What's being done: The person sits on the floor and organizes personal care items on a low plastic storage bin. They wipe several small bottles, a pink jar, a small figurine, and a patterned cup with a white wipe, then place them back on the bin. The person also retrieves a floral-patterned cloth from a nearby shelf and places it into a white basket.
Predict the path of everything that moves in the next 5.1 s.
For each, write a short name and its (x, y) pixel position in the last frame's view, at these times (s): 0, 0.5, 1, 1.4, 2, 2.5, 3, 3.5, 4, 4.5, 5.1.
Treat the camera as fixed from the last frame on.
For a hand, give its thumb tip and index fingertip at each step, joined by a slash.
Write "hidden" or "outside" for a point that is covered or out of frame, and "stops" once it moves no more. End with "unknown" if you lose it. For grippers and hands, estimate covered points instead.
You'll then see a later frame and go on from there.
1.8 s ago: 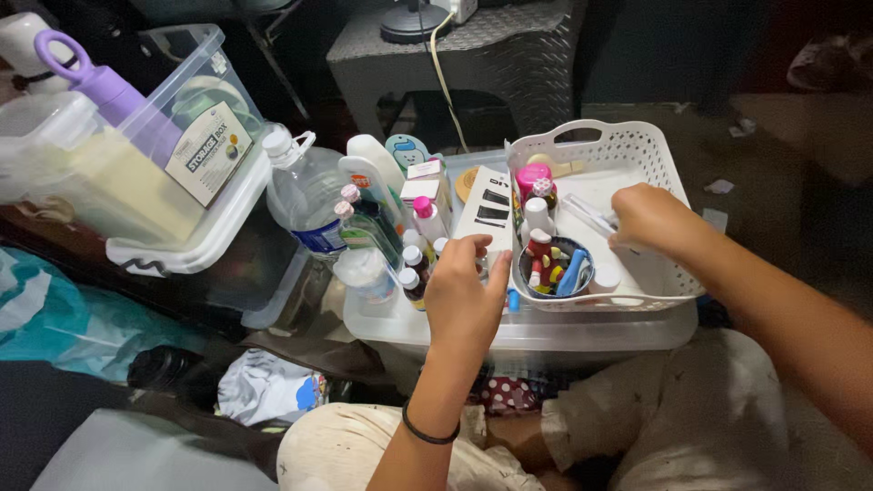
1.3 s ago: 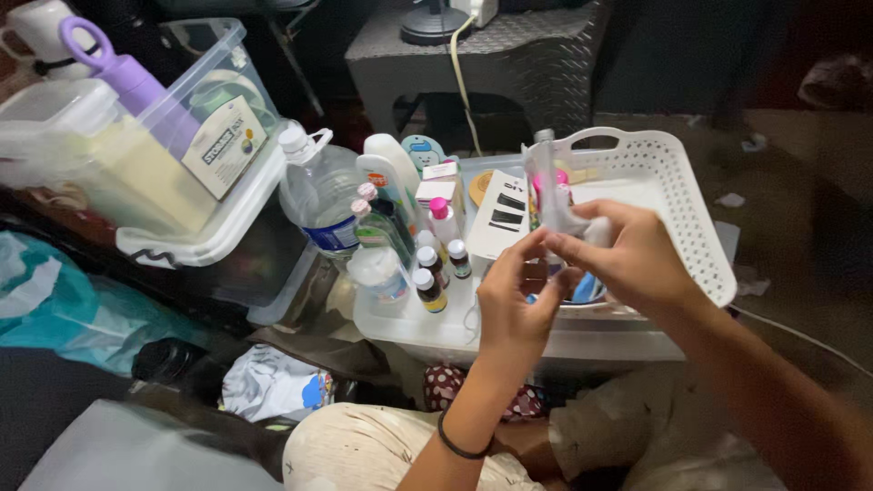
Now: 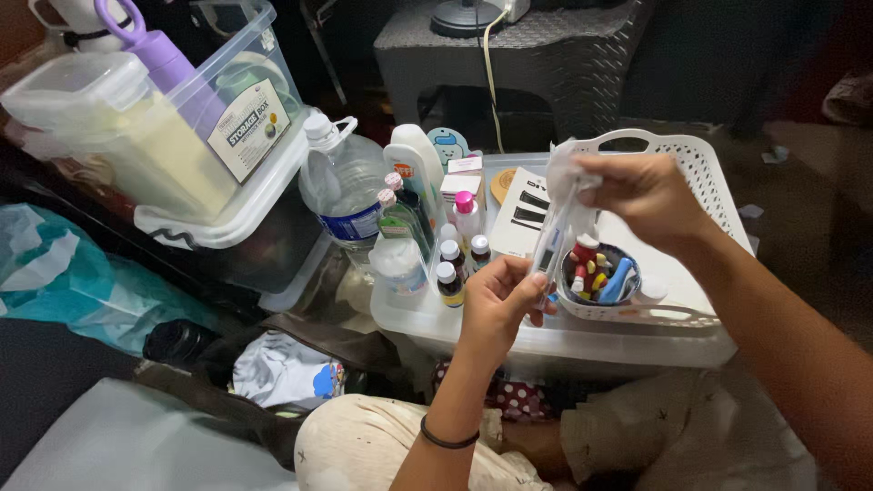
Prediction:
white wipe: (566, 170) (543, 270) (544, 303) (682, 301) (734, 255) (630, 166) (610, 192) (657, 212) (589, 202) (597, 227) (575, 251)
digital thermometer in clear case: (554, 232) (534, 207) (533, 234) (515, 249) (544, 252) hidden hidden hidden hidden hidden hidden
brown glass bottle with patterned cap: (595, 197) (595, 197) (595, 197) (595, 197) (595, 197) (595, 197) (606, 212) (615, 246) (544, 243) (565, 264) (565, 241)
left hand: (540, 274)/(542, 273) (519, 265)/(501, 259) (547, 281)/(544, 257) (523, 286)/(511, 274) (543, 283)/(534, 266) (563, 238)/(560, 232) (553, 241)/(552, 236) (590, 258)/(616, 262) (557, 261)/(538, 237) (523, 263)/(578, 281) (562, 274)/(560, 251)
right hand: (578, 197)/(568, 168) (548, 263)/(538, 281) (564, 271)/(535, 306) (713, 265)/(679, 304) (783, 222)/(732, 245) (639, 174)/(624, 152) (626, 191)/(599, 183) (639, 214)/(635, 205) (589, 205)/(566, 187) (597, 216)/(546, 208) (591, 246)/(547, 224)

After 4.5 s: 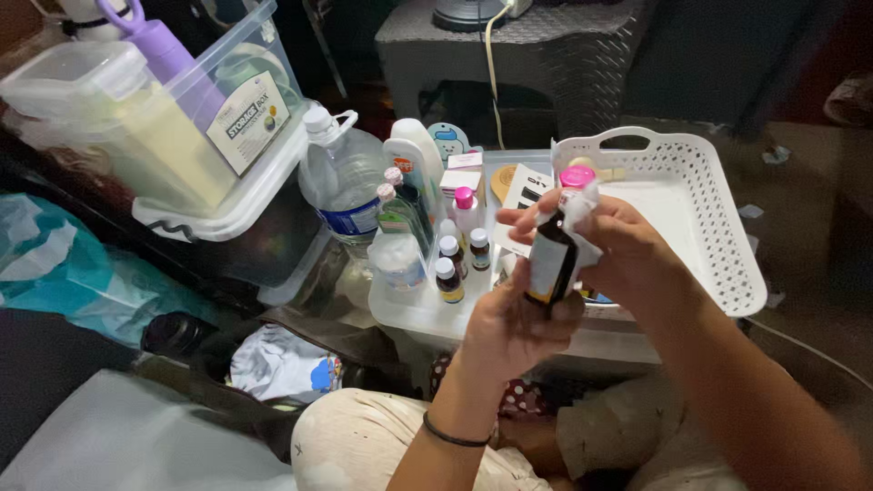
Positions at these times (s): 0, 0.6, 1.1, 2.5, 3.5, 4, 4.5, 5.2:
white wipe: (582, 225) (562, 250) (603, 227) hidden (524, 174) hidden hidden hidden
brown glass bottle with patterned cap: (551, 262) (553, 239) (581, 227) (503, 253) (506, 191) (510, 167) (499, 179) (484, 214)
left hand: (511, 261)/(566, 279) (549, 272)/(549, 249) (555, 268)/(533, 242) (464, 257)/(521, 240) (524, 212)/(509, 164) (506, 230)/(499, 223) (525, 230)/(517, 230) (561, 250)/(535, 238)
right hand: (582, 214)/(533, 206) (576, 244)/(536, 222) (612, 224)/(569, 209) (531, 286)/(509, 270) (502, 185)/(503, 164) (513, 142)/(515, 133) (503, 154)/(505, 146) (476, 202)/(477, 193)

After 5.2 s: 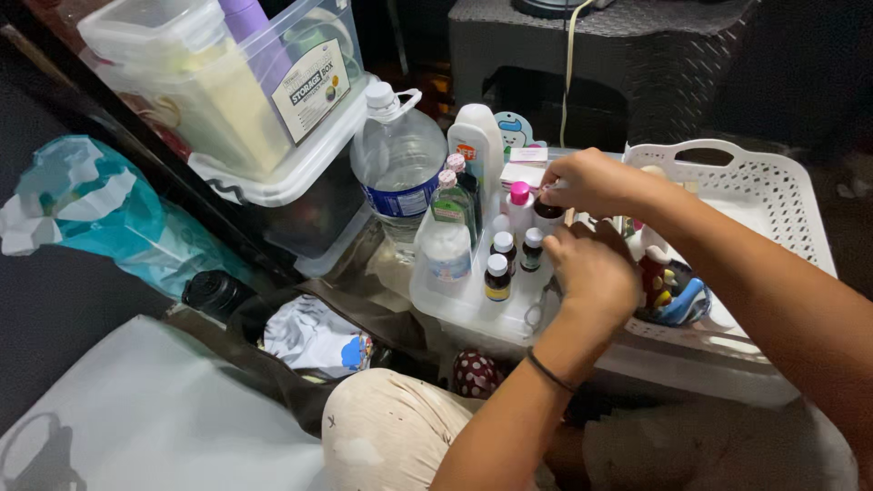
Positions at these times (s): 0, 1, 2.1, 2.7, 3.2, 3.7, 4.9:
white wipe: hidden hidden (605, 244) (642, 237) (658, 227) hidden hidden
brown glass bottle with patterned cap: (548, 211) (552, 235) stops
white plastic bottle with white cap: hidden (647, 231) (570, 223) (602, 252) (608, 279) (614, 271) (532, 250)
left hand: (624, 260)/(595, 243) (468, 205)/(473, 196) (544, 239)/(591, 261) (583, 278)/(596, 254) (567, 274)/(619, 305) (598, 286)/(615, 267) (559, 243)/(557, 239)
right hand: (540, 198)/(540, 189) (635, 231)/(637, 221) (608, 272)/(590, 191) (622, 232)/(599, 188) (634, 235)/(656, 231) (652, 199)/(666, 236) (577, 302)/(583, 249)

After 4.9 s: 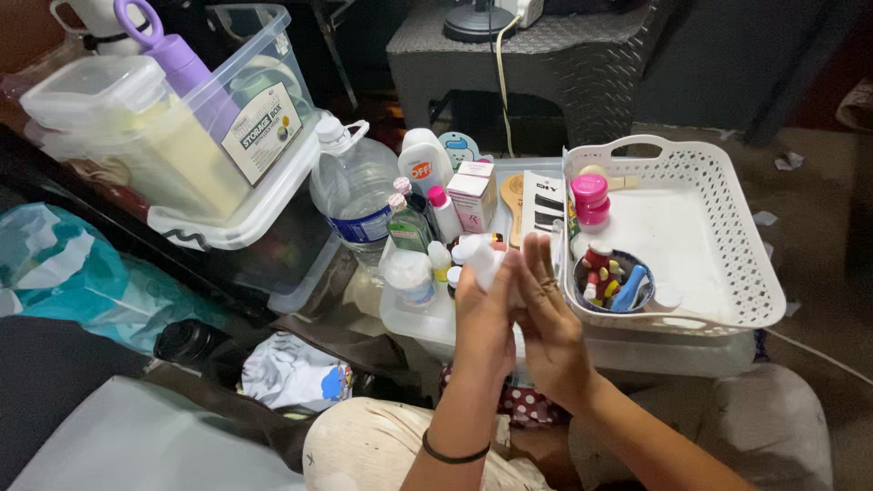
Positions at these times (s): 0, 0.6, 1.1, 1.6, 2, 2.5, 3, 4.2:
white wipe: hidden (536, 355) hidden hidden hidden (565, 210) hidden hidden
brown glass bottle with patterned cap: (491, 247) (491, 247) (491, 247) (469, 240) (521, 178) (550, 167) (504, 189) (461, 245)
white plastic bottle with white cap: (482, 262) (464, 236) (438, 200) (430, 200) (434, 197) (480, 219) stops
small dark bottle with yellow label: (454, 282) (454, 282) (454, 282) (454, 282) (454, 282) (454, 282) (454, 282) (453, 320)
left hand: (506, 252)/(507, 247) (471, 219)/(459, 207) (447, 187)/(428, 164) (445, 186)/(422, 164) (443, 182)/(420, 155) (485, 217)/(476, 193) (443, 209)/(437, 203) (466, 267)/(441, 258)
right hand: (532, 306)/(523, 256) (551, 344)/(516, 322) (506, 238)/(495, 223) (501, 250)/(500, 235) (543, 208)/(529, 177) (536, 195)/(532, 182) (490, 212)/(492, 175) (462, 234)/(458, 231)

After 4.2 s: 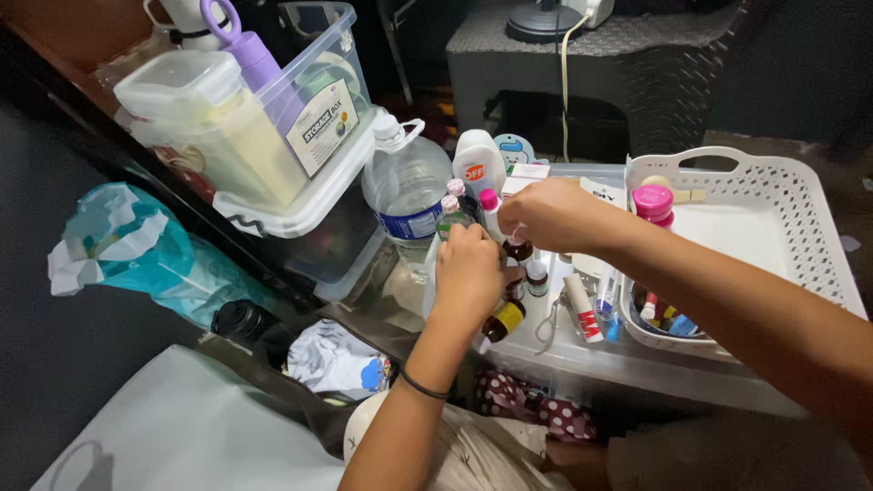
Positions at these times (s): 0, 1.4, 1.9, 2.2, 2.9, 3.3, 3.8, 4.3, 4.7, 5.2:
white wipe: hidden hidden hidden hidden (738, 253) (731, 303) (738, 232) (631, 250) (603, 284) (574, 317)
small white bottle with pinkish label: (743, 325) (743, 325) (743, 325) (743, 325) (743, 325) (737, 326) (715, 267) (592, 265) (583, 269) (551, 283)
small dark bottle with yellow label: (501, 323) (487, 287) (493, 282) (500, 284) (489, 277) stops
left hand: (518, 271)/(493, 260) (485, 286)/(479, 267) (485, 270)/(492, 258) (502, 279)/(502, 247) (633, 276)/(630, 268) (670, 278)/(665, 273) (695, 289)/(699, 280) (576, 282)/(605, 259) (574, 293)/(562, 269) (564, 311)/(552, 278)
right hand: (517, 238)/(512, 234) (509, 285)/(506, 259) (513, 287)/(506, 257) (581, 248)/(569, 204) (739, 263)/(724, 256) (708, 326)/(723, 298) (755, 232)/(725, 231) (653, 258)/(638, 243) (590, 298)/(594, 280) (581, 290)/(567, 283)

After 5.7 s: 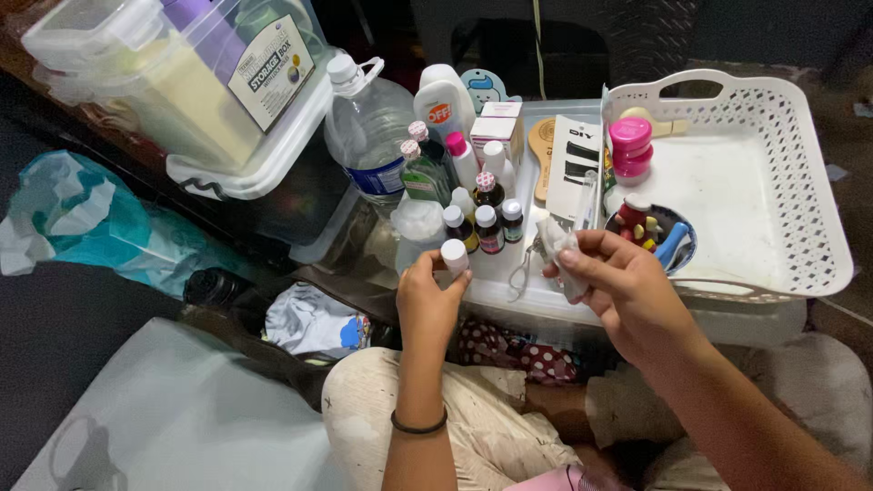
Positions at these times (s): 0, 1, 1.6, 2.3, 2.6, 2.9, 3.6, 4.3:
white wipe: (559, 256) hidden hidden (619, 213) (583, 215) (621, 240) (596, 227) (633, 273)
pink jar: (630, 135) (630, 135) (642, 132) (604, 237) (580, 237) (575, 233) (590, 234) (605, 235)
left hand: (467, 274)/(446, 260) (539, 245)/(515, 217) (594, 207)/(583, 199) (565, 237)/(598, 207) (554, 238)/(575, 202) (545, 237)/(571, 205) (590, 247)/(599, 210) (598, 264)/(614, 223)
right hand: (569, 250)/(560, 241) (692, 156)/(683, 138) (634, 157)/(653, 128) (623, 210)/(607, 192) (593, 233)/(581, 212) (620, 239)/(612, 242) (600, 262)/(591, 250) (651, 245)/(632, 244)

